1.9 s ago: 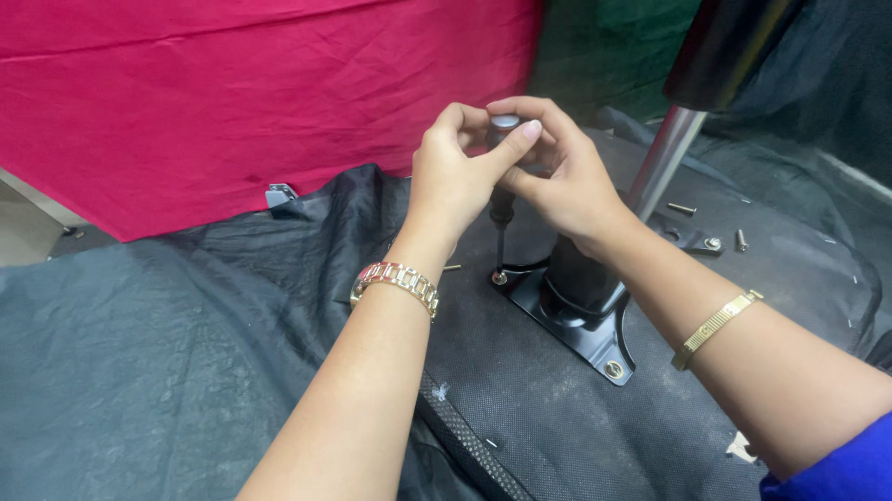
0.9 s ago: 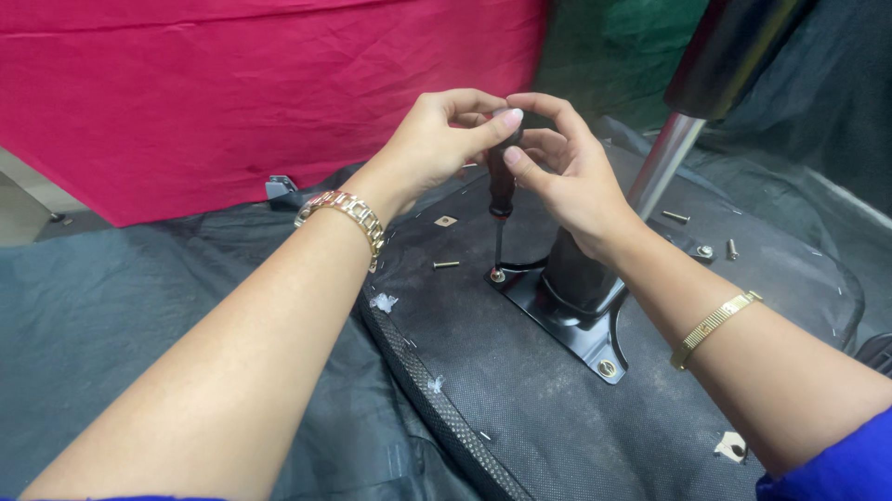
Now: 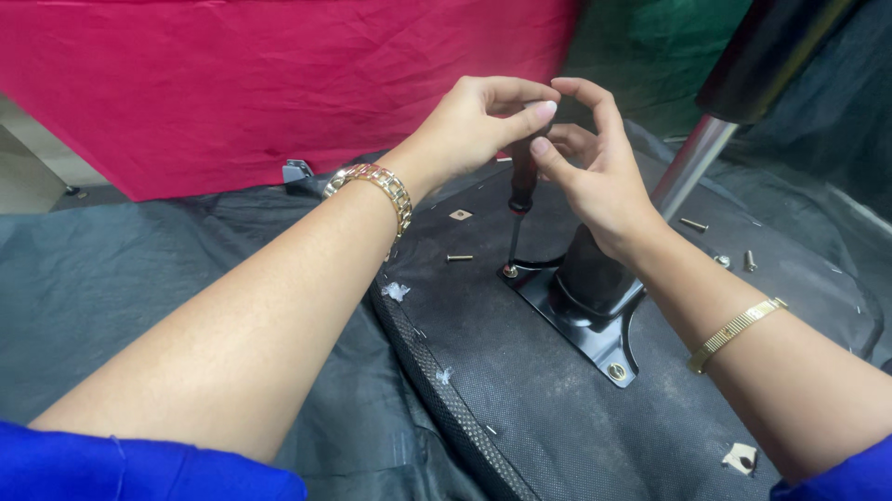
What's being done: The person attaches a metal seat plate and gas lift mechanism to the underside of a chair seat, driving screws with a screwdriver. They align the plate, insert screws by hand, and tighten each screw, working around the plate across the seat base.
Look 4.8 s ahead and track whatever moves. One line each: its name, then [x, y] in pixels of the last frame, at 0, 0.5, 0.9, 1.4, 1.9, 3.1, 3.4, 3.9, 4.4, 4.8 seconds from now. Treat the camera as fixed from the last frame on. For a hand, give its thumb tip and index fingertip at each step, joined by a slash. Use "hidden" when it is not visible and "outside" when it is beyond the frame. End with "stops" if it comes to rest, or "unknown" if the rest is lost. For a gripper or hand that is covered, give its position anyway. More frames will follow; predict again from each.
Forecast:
left hand: [548, 111]/[550, 96] [569, 123]/[520, 108] [541, 96]/[557, 98] [558, 111]/[533, 106] [545, 99]/[543, 104] [524, 125]/[525, 96] [533, 131]/[530, 106] [547, 133]/[520, 121] [562, 135]/[503, 129] [549, 122]/[526, 111]
right hand: [533, 147]/[557, 87] [522, 152]/[541, 99] [534, 143]/[553, 91] [525, 154]/[538, 108] [521, 159]/[544, 105] [534, 149]/[541, 104] [546, 146]/[533, 117] [539, 165]/[530, 130] [516, 169]/[523, 128] [517, 166]/[525, 132]

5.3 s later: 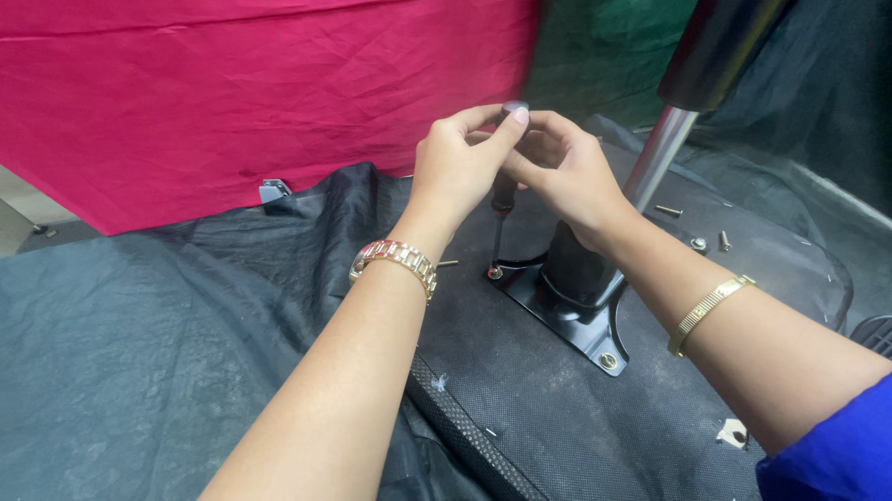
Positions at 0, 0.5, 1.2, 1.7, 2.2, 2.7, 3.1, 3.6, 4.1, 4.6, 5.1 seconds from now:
left hand: [524, 114]/[506, 109] [525, 114]/[513, 99] [524, 111]/[509, 108] [519, 109]/[510, 104] [525, 108]/[499, 112] [524, 120]/[504, 122] [526, 117]/[507, 124] [511, 106]/[499, 118] [518, 120]/[504, 125] [468, 146]/[498, 156] [506, 297]/[492, 260]
right hand: [501, 154]/[506, 126] [508, 140]/[517, 109] [498, 156]/[512, 119] [507, 144]/[516, 104] [509, 145]/[516, 100] [506, 148]/[511, 104] [504, 153]/[511, 100] [507, 147]/[509, 101] [497, 161]/[497, 122] [496, 168]/[505, 120] [493, 149]/[502, 113]

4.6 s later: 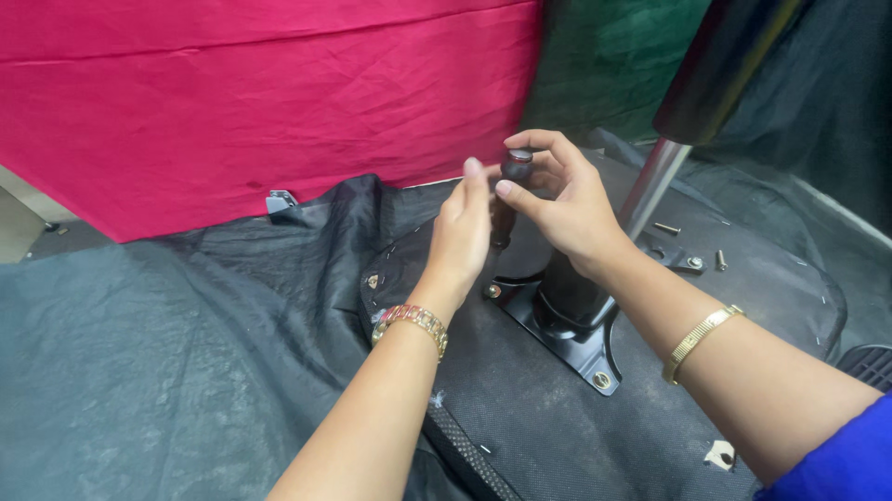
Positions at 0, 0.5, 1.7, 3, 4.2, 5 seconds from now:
screwdriver with black and red handle: [503, 216] [503, 214] [663, 237] [702, 305] [699, 316] [713, 315]
brass screw with washer: [493, 291] [493, 290] [509, 331] hidden hidden hidden
left hand: [472, 168]/[502, 176] [508, 312]/[496, 275] [510, 330]/[509, 319] [610, 366]/[620, 341] [623, 356]/[622, 348] [632, 359]/[628, 349]
right hand: [499, 191]/[509, 144] [496, 173]/[506, 137] [742, 191]/[747, 166] [693, 268]/[705, 222] [682, 302]/[663, 252] [694, 299]/[695, 246]

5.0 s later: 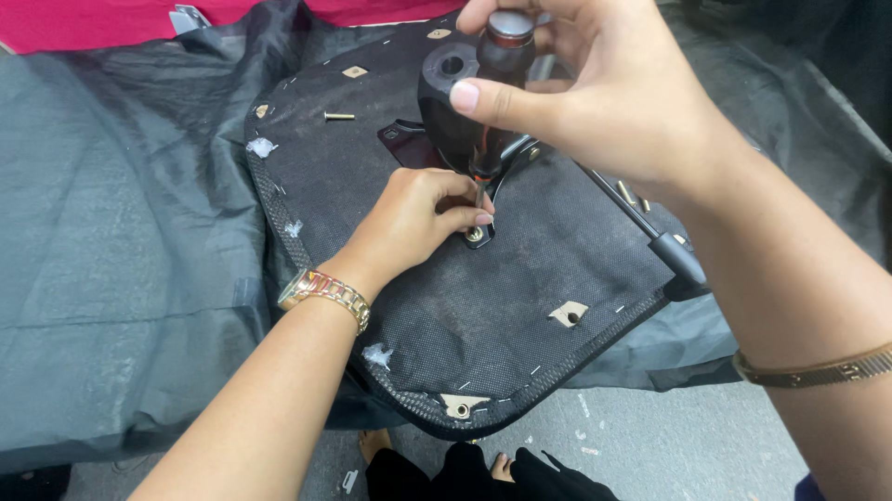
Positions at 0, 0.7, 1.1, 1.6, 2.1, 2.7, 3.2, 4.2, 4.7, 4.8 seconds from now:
screwdriver with black and red handle: [492, 128] [484, 130] [473, 175] [479, 136] [492, 152] [493, 151] [488, 153] [480, 134] [499, 136] [495, 141]
left hand: [484, 218]/[487, 211] [488, 213]/[481, 207] [485, 218]/[476, 204] [497, 114]/[490, 6] [486, 142]/[496, 115] [497, 135]/[492, 119] [515, 143]/[498, 125] [493, 129]/[516, 108] [500, 122]/[509, 84] [503, 112]/[500, 81]
right hand: [465, 101]/[475, 31] [429, 70]/[446, 54] outside/[459, 76] [438, 25]/[448, 80] [442, 96]/[468, 69] [464, 100]/[479, 49] [461, 89]/[477, 35] [458, 72]/[498, 60] [486, 54]/[462, 35] [488, 48]/[506, 26]

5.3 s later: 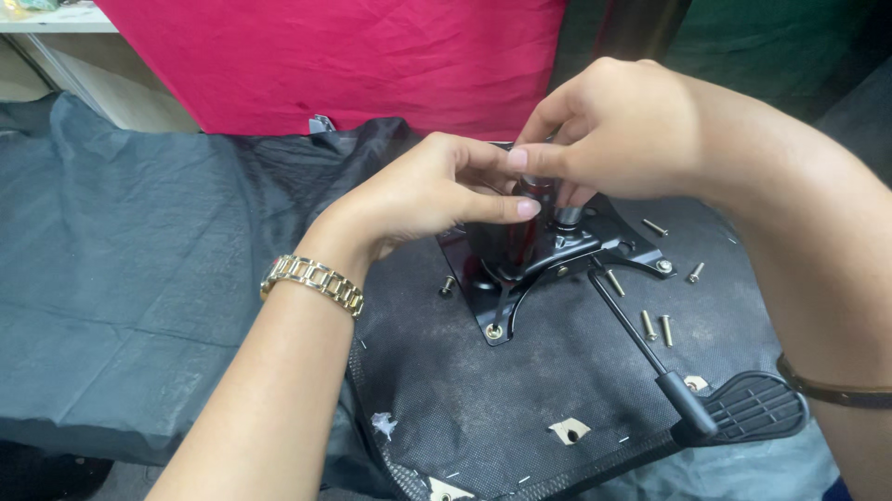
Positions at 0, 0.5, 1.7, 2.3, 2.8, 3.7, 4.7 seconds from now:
screwdriver with black and red handle: [519, 239] [509, 241] [508, 249] [514, 246] [497, 254] [513, 247] [499, 249]
left hand: [534, 215]/[540, 186] [533, 238]/[548, 177] [516, 254]/[518, 213] [532, 251]/[534, 229] [519, 249]/[524, 225] [528, 239]/[531, 212] [514, 224]/[506, 191]
right hand: [525, 161]/[538, 154] [504, 193]/[523, 163] [496, 200]/[520, 179] [520, 206]/[518, 176] [517, 204]/[510, 194] [522, 188]/[527, 166] [499, 194]/[502, 167]

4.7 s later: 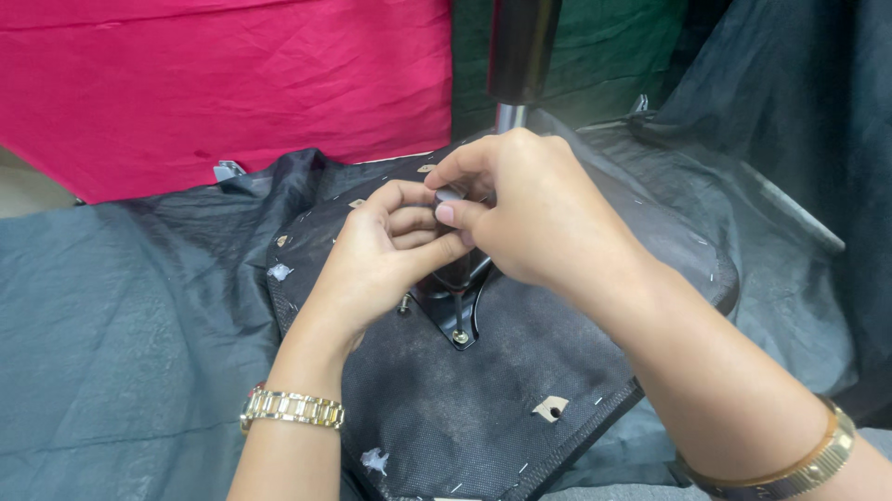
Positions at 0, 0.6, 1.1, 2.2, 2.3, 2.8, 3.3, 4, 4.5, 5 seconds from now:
left hand: [464, 235]/[447, 204] [476, 244]/[465, 227] [468, 234]/[461, 211] [474, 231]/[476, 213] [474, 230]/[476, 206] [466, 230]/[465, 200] [457, 225]/[452, 201] [463, 222]/[454, 187] [467, 225]/[458, 199] [466, 225]/[454, 197]
right hand: [444, 210]/[440, 183] [426, 202]/[422, 176] [434, 207]/[438, 174] [430, 208]/[443, 178] [437, 201]/[442, 175] [434, 193]/[436, 174] [435, 197]/[436, 176] [430, 190]/[425, 165] [419, 195]/[423, 177] [415, 211]/[408, 174]

